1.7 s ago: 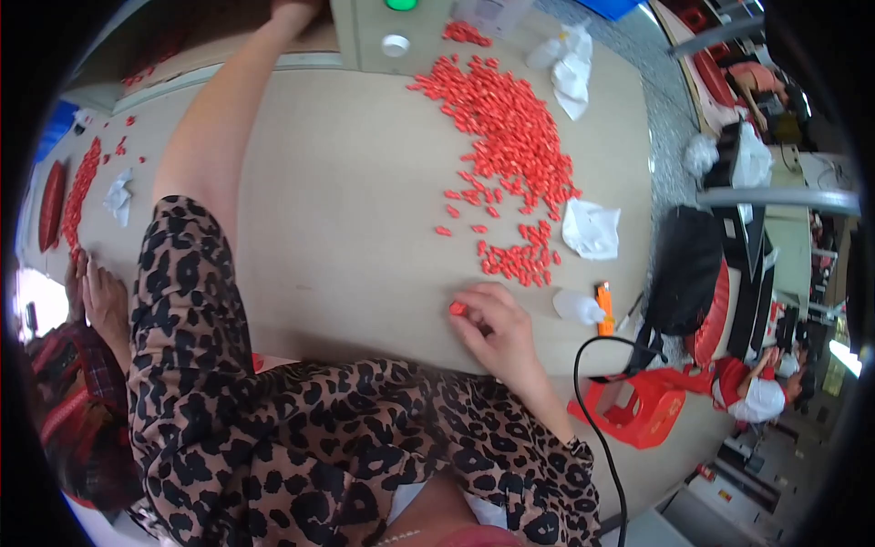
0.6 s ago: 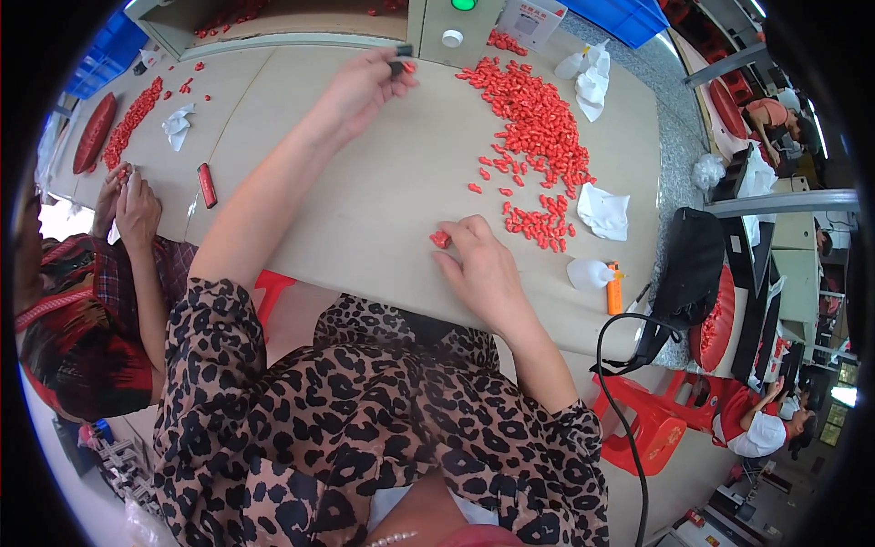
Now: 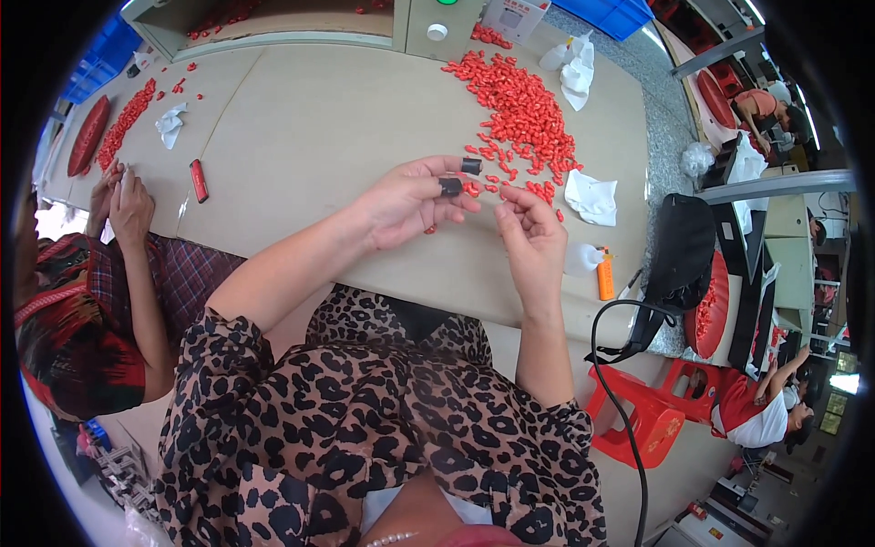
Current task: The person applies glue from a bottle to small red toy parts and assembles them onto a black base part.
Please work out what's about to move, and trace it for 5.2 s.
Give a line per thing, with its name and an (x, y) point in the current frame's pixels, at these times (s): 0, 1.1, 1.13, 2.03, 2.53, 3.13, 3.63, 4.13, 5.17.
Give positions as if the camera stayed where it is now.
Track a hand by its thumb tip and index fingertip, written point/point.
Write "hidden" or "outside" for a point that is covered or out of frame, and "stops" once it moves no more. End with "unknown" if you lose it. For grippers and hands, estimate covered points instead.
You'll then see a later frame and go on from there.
white glue bottle with yellow nozzle: (581, 257) (581, 257) (581, 257) (581, 257) (588, 230) (552, 219) (551, 219) (546, 218) (538, 223)
rounded red toy part: (472, 189) (528, 210) (527, 210) (534, 218) (500, 200) (489, 195) stops
left hand: (457, 185)/(476, 171) (469, 202)/(482, 192) (465, 206)/(481, 194) (525, 223)/(535, 206) (497, 201)/(501, 190) (483, 200)/(492, 188) (478, 206)/(490, 190) stops
right hand: (502, 211)/(504, 193) (541, 213)/(531, 207) (540, 212)/(531, 207) (548, 220)/(539, 222) (586, 237)/(602, 234) (569, 218)/(560, 206) (571, 214)/(557, 205) (567, 217)/(555, 207) (538, 222)/(549, 216)

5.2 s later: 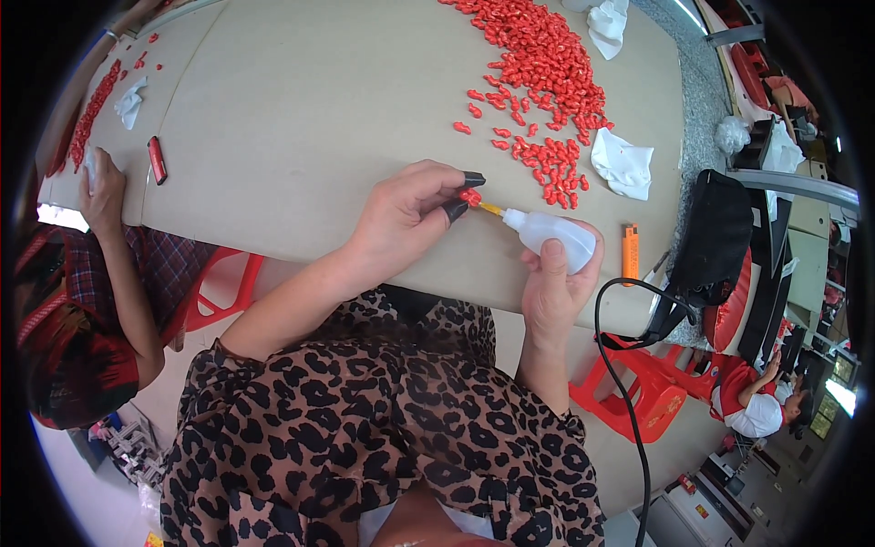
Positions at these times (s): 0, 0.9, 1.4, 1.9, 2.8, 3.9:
white glue bottle with yellow nozzle: (552, 238) (525, 219) (511, 209) (513, 210) (516, 212) (547, 224)
rounded red toy part: (470, 197) (438, 183) (442, 184) (445, 183) (446, 186) (470, 191)
left hand: (457, 209)/(474, 188) (425, 195)/(441, 172) (434, 194)/(446, 175) (437, 192)/(449, 174) (437, 197)/(452, 175) (449, 205)/(476, 178)

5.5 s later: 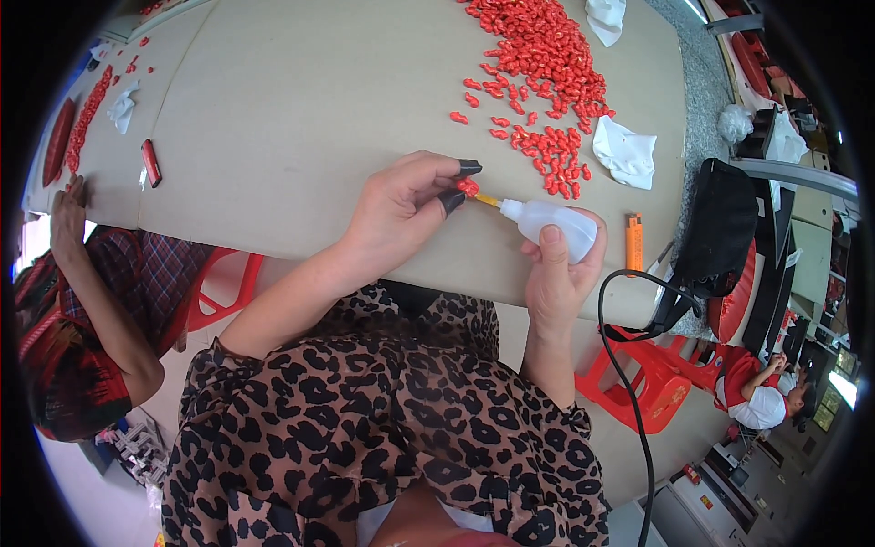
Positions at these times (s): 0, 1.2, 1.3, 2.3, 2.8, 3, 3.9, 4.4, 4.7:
white glue bottle with yellow nozzle: (554, 227) (559, 222) (559, 222) (565, 223) (567, 224) (574, 225) (586, 243) (641, 253) (647, 242)
rounded red toy part: (468, 187) hidden hidden (507, 208) (480, 182) (484, 183) (480, 194) (476, 188) (504, 195)

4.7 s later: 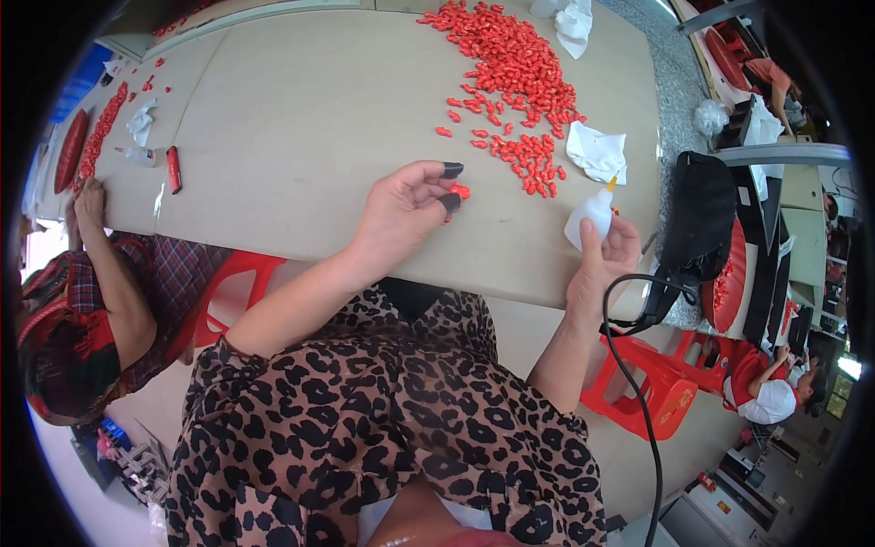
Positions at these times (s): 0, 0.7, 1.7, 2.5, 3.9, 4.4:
rounded red toy part: (459, 191) (479, 191) (515, 212) (494, 214) (463, 228) (464, 232)
tiny red toy piece: hidden hidden hidden (566, 203) (505, 232) (487, 236)
left hand: (452, 201)/(459, 174) (471, 202)/(475, 171) (501, 223)/(510, 209) (486, 220)/(488, 201) (454, 232)/(460, 215) (455, 232)/(461, 218)
right hand: (589, 226)/(618, 210) (594, 237)/(626, 236) (520, 228)/(514, 213) (556, 214)/(560, 209) (518, 237)/(516, 230) (500, 242)/(489, 237)

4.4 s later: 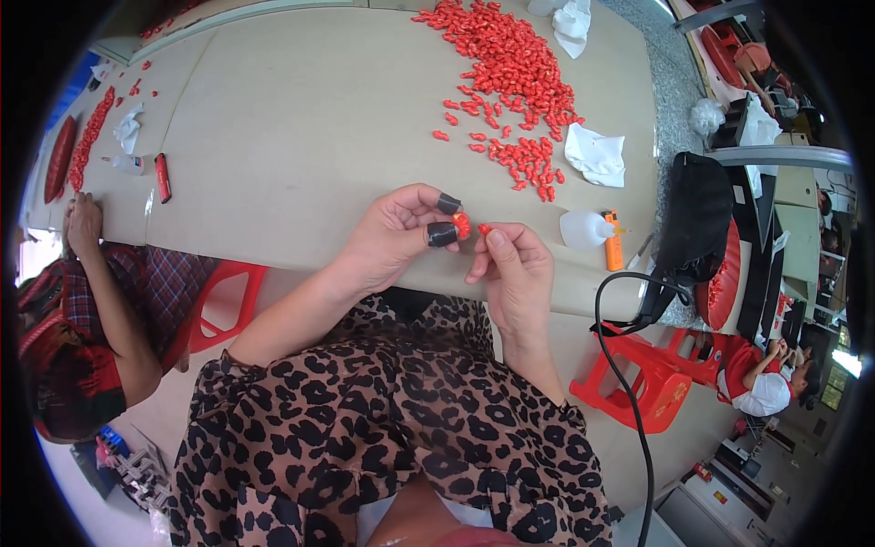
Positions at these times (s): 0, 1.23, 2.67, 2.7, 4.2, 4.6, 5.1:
rounded red toy part: (461, 226) (442, 223) (453, 219) (453, 219) (451, 218) (450, 218) (452, 208)
tiny red toy piece: (484, 230) (449, 225) (459, 220) (460, 220) (455, 219) (453, 219) (457, 211)
left hand: (451, 226)/(457, 212) (430, 232)/(440, 213) (435, 227)/(447, 212) (435, 227)/(448, 212) (434, 223)/(449, 218) (433, 225)/(448, 217) (438, 215)/(450, 202)
right hand: (497, 236)/(486, 231) (461, 230)/(457, 228) (463, 231)/(465, 224) (464, 231)/(465, 224) (462, 229)/(468, 216) (460, 230)/(466, 219) (460, 226)/(469, 211)

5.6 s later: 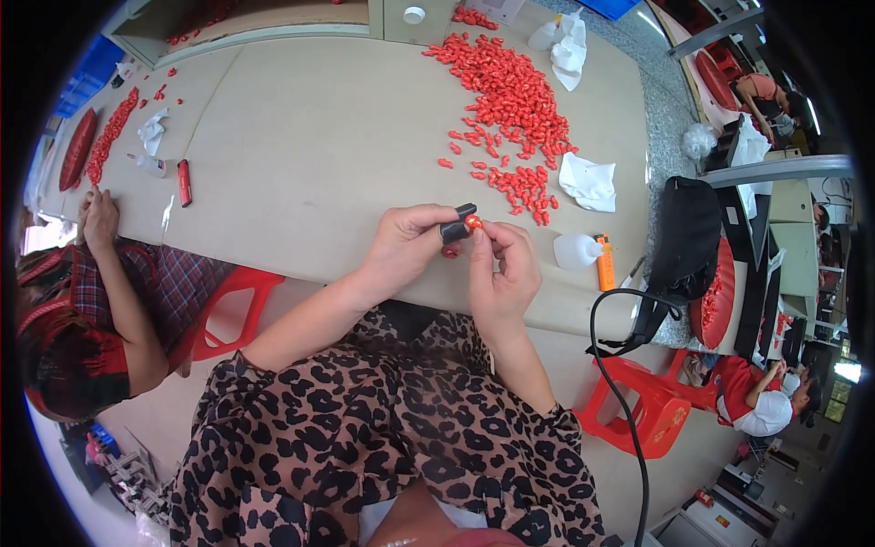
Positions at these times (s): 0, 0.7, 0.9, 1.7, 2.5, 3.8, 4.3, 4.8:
rounded red toy part: (472, 223) (467, 252) (465, 264) (464, 289) (463, 282) (513, 183) (511, 182) hidden
left hand: (459, 231)/(472, 226) (452, 266)/(467, 251) (452, 279)/(465, 263) (452, 302)/(465, 286) (449, 295)/(462, 281) (497, 197)/(513, 180) (496, 196)/(513, 178) unknown
right hand: (482, 236)/(489, 226) (475, 263)/(482, 257) (474, 276)/(480, 271) (469, 300)/(476, 298) (468, 293)/(475, 291) (518, 192)/(525, 184) (516, 192)/(522, 185) unknown

